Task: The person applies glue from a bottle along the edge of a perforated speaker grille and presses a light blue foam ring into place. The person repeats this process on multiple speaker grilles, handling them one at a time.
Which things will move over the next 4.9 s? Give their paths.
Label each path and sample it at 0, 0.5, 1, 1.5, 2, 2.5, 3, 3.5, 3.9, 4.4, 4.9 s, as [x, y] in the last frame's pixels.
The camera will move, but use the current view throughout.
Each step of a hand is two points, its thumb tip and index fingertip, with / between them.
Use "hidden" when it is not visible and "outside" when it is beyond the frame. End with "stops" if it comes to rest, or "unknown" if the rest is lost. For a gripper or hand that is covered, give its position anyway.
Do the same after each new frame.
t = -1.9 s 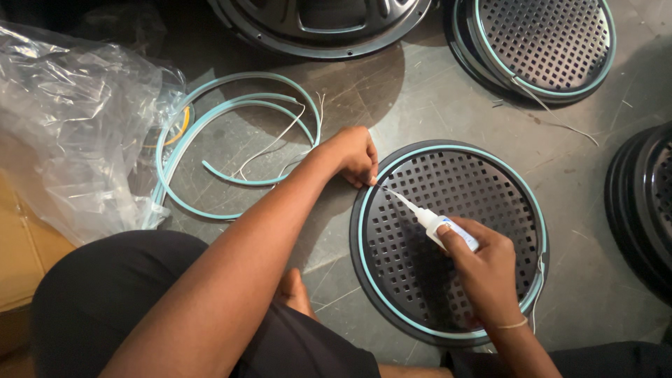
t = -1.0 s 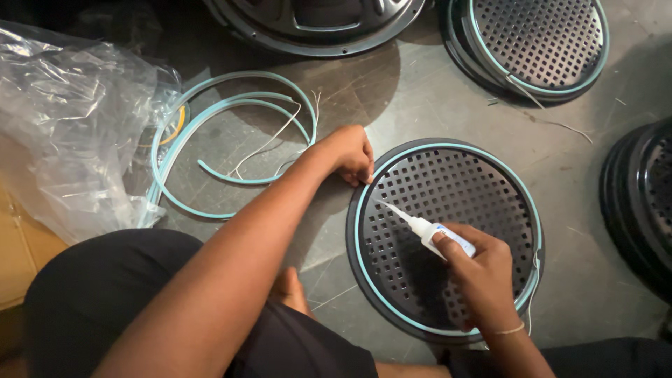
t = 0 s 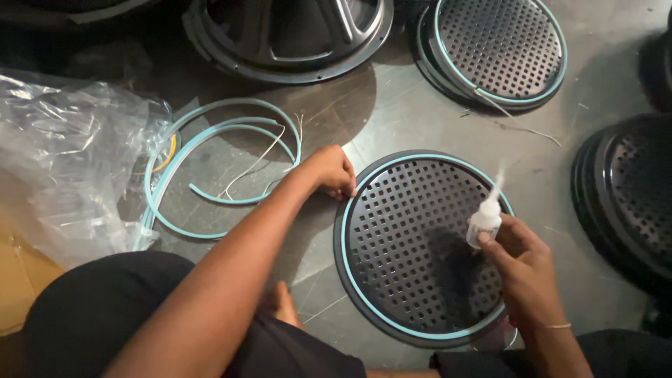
white glue bottle with long nozzle: [485, 224] [512, 223] [519, 224] [521, 225] [526, 230] [523, 232] [523, 233] [577, 235] [580, 253] [569, 258] [554, 227]
left hand: [351, 192]/[352, 190] [352, 191]/[349, 189] [348, 201]/[348, 191] [343, 210]/[346, 189] [344, 209]/[346, 191] [348, 200]/[345, 189] [349, 190]/[345, 185] [358, 183]/[355, 181] [356, 181]/[354, 176] [372, 169]/[364, 164] [369, 171]/[360, 164]
right hand: [482, 237]/[482, 219] [502, 233]/[506, 213] [507, 231]/[508, 212] [505, 231]/[507, 213] [507, 233]/[508, 214] [507, 237]/[508, 218] [506, 238]/[509, 219] [549, 243]/[558, 229] [556, 252]/[577, 253] [537, 264]/[571, 268] [532, 232]/[554, 223]

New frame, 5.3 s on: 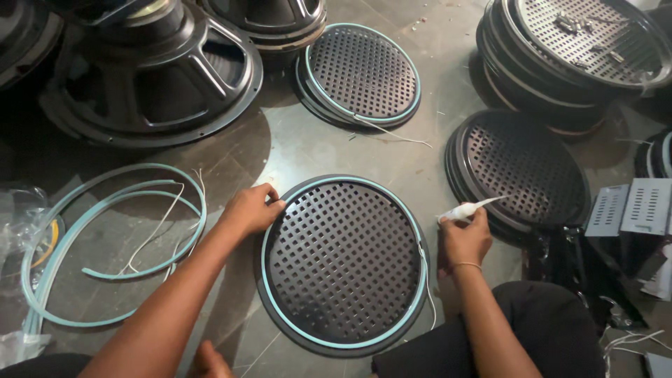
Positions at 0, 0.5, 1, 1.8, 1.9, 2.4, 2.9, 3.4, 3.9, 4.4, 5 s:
white glue bottle with long nozzle: [458, 214] [460, 209] [460, 209] [443, 196] [412, 205] [355, 274] [356, 277] [348, 278] [338, 272] [334, 263] [333, 262]
left hand: [282, 203]/[273, 199] [281, 202]/[281, 189] [278, 222]/[267, 235] [262, 235]/[262, 233] [262, 235]/[262, 232] [254, 271]/[250, 268] [262, 272]/[248, 271] [262, 272]/[250, 270] [261, 274]/[250, 272] stops
right hand: [442, 218]/[463, 208] [428, 248]/[434, 260] [439, 236]/[442, 220] [432, 198]/[452, 184] [406, 210]/[424, 193] [358, 281]/[350, 268] [359, 280]/[348, 271] [350, 281]/[344, 269] [337, 274]/[333, 262] [334, 263]/[332, 250] [334, 260]/[331, 249]

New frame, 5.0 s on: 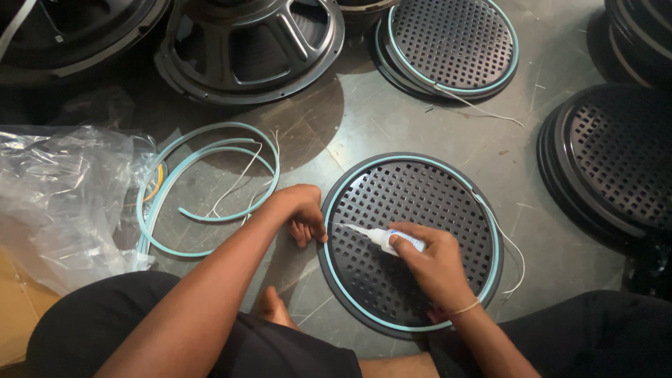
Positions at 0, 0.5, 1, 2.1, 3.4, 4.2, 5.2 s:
white glue bottle with long nozzle: [397, 243] [395, 242] [404, 236] [538, 214] [541, 221] stops
left hand: [320, 242]/[312, 241] [322, 242]/[311, 234] [321, 240]/[314, 238] [320, 237]/[309, 220] [323, 237]/[313, 236] [330, 219]/[319, 226] [331, 197]/[333, 196]
right hand: [396, 240]/[393, 228] [394, 239]/[391, 228] [400, 235]/[397, 223] [529, 222]/[559, 218] [326, 267]/[326, 254] [329, 270]/[322, 241] [327, 273]/[324, 237]

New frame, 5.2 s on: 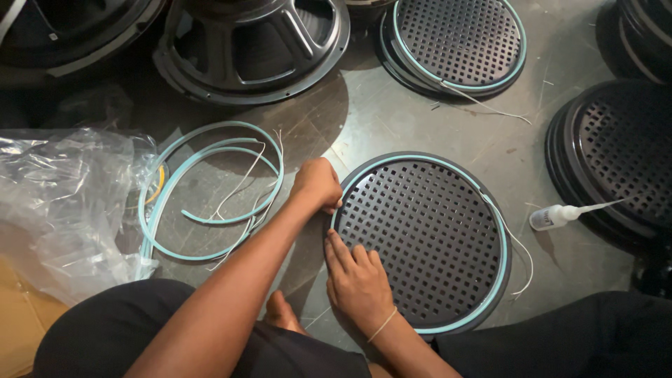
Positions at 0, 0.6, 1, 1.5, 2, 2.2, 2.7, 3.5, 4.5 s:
right hand: [334, 275]/[330, 238] [320, 273]/[329, 234] [328, 265]/[327, 233] [335, 264]/[329, 229] stops

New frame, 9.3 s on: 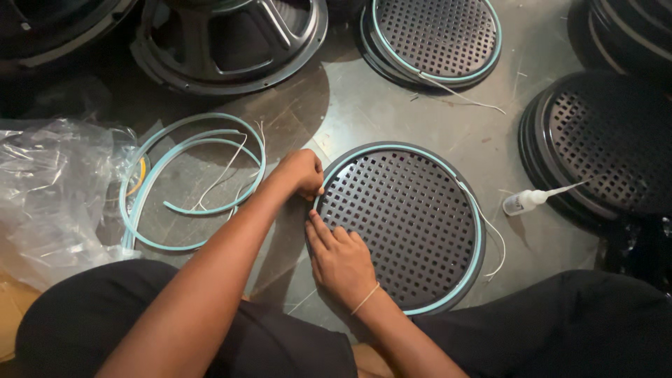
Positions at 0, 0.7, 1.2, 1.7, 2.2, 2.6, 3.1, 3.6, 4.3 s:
white glue bottle with long nozzle: [522, 202] [522, 202] [522, 202] [522, 202] [522, 202] [522, 202] [522, 202] [526, 195] [380, 235]
left hand: [318, 184]/[318, 188] [317, 184]/[317, 187] [320, 188]/[320, 188] [321, 182]/[320, 185] [320, 179]/[322, 176] [334, 168]/[323, 162] [336, 159]/[321, 184] [332, 174]/[335, 172] [320, 197]/[317, 194]
right hand: [316, 253]/[309, 223] [315, 259]/[310, 226] [315, 254]/[311, 223] [317, 256]/[313, 226] [525, 185]/[527, 178] [466, 240]/[491, 240] [493, 229]/[512, 228] [518, 198]/[530, 192] [378, 250]/[375, 228]

